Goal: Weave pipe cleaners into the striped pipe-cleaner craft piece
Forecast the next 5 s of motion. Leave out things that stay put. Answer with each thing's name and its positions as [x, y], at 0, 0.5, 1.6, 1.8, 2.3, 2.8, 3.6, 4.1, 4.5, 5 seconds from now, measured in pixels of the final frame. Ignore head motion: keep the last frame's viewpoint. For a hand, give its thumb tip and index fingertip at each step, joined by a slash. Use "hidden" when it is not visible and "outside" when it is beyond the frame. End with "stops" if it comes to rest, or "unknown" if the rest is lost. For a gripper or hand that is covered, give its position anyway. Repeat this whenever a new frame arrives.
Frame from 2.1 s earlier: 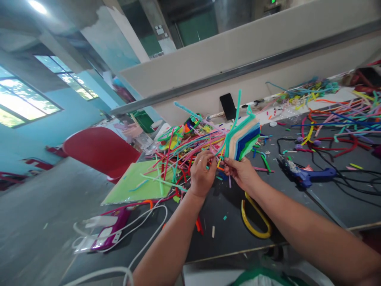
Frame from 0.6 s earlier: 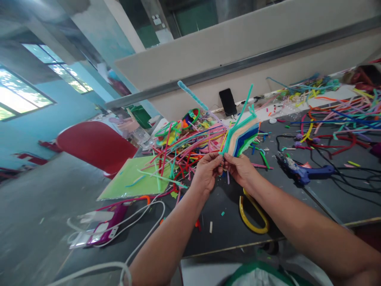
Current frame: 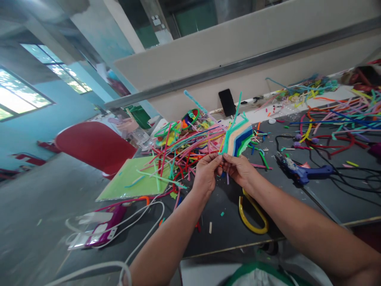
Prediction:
striped pipe-cleaner craft piece: [238, 137] [235, 136] [245, 126] [243, 126] [239, 130] [214, 158] [234, 152] [226, 157] stops
left hand: [223, 156]/[221, 158] [223, 159]/[218, 158] [236, 131]/[232, 135] [235, 131]/[230, 135] [232, 130]/[226, 136] [215, 150]/[211, 154] [229, 151]/[232, 140] [218, 153]/[220, 140] [227, 154]/[227, 145] [226, 154]/[224, 147]
right hand: [223, 155]/[224, 156] [222, 156]/[224, 156] [230, 149]/[230, 152] [229, 151]/[231, 154] [224, 152]/[222, 157] [227, 158]/[222, 147] [238, 141]/[235, 145] [239, 141]/[238, 147] [237, 143]/[235, 150] [237, 143]/[234, 150]

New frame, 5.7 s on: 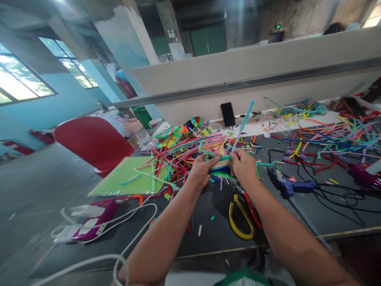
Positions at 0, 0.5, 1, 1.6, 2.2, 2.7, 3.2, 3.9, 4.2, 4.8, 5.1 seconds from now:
left hand: [222, 158]/[217, 156] [218, 158]/[214, 155] [216, 159]/[211, 156] [214, 160]/[211, 157] [216, 165]/[216, 155] [215, 161]/[213, 159] [216, 160]/[216, 158] [217, 160]/[217, 158] [219, 162]/[218, 158] [222, 162]/[218, 157] [220, 159]/[213, 160]
right hand: [231, 154]/[229, 159] [232, 152]/[230, 159] [232, 153]/[230, 158] [232, 154]/[235, 147] [224, 161]/[220, 164] [226, 162]/[219, 162] [224, 162]/[218, 161] [221, 162]/[217, 161] [220, 161]/[221, 162] [224, 160]/[222, 161] [225, 159]/[223, 159]

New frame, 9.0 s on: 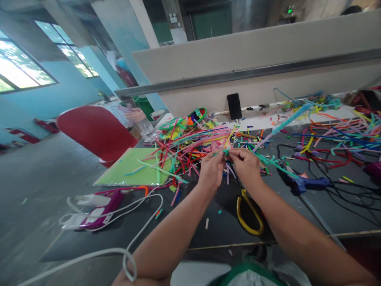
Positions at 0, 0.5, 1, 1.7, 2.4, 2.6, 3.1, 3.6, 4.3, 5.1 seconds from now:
striped pipe-cleaner craft piece: [229, 156] [231, 157] [230, 157] [232, 157] [218, 144] [218, 145] [219, 145] [221, 146] [224, 148] [227, 149]
left hand: [225, 152]/[224, 152] [231, 155]/[227, 152] [230, 153]/[227, 153] [221, 147]/[230, 148] [209, 145]/[205, 140] [211, 145]/[207, 139] [212, 146]/[209, 140] [216, 148]/[212, 141] [219, 150]/[216, 145] [223, 152]/[219, 145]
right hand: [231, 153]/[227, 154] [233, 152]/[232, 154] [232, 154]/[232, 157] [248, 153]/[244, 153] [244, 143]/[244, 142] [245, 143]/[244, 143] [244, 143]/[243, 141] [246, 143]/[245, 143] [247, 144]/[246, 149] [250, 145]/[247, 151]

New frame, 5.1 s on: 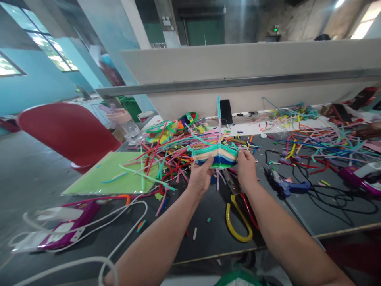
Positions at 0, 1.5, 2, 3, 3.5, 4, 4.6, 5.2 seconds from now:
striped pipe-cleaner craft piece: [218, 155] [234, 134] [227, 139] [232, 152] [219, 159] stops
left hand: [213, 158]/[210, 150] [218, 160]/[220, 161] [216, 159]/[215, 156] [218, 163]/[217, 168] [209, 156]/[209, 153] [207, 156]/[208, 153] [208, 156]/[207, 153] [199, 152]/[199, 155]
right hand: [240, 151]/[237, 156] [233, 149]/[233, 145] [229, 151]/[226, 149] [244, 145]/[240, 144] [232, 151]/[232, 149] [238, 149]/[235, 145] stops

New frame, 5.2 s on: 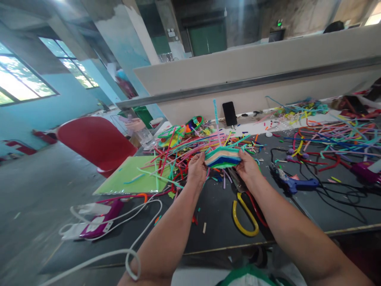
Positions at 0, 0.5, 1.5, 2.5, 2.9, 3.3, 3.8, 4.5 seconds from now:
striped pipe-cleaner craft piece: [223, 156] [225, 160] [229, 156] [232, 158] [230, 158] [222, 159] [222, 160] [225, 156]
left hand: [205, 153]/[205, 155] [214, 151]/[213, 146] [225, 148]/[223, 153] unknown
right hand: [239, 149]/[237, 147] [235, 152]/[233, 148] [236, 152]/[237, 147] [241, 149]/[241, 148] [240, 151]/[241, 147] [235, 152]/[236, 151] [233, 153]/[234, 155] [237, 150]/[239, 154]

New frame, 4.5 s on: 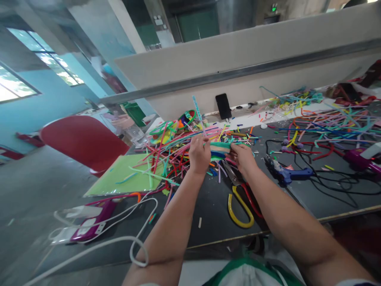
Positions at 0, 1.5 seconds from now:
left hand: [210, 141]/[210, 140] [221, 147]/[223, 145]

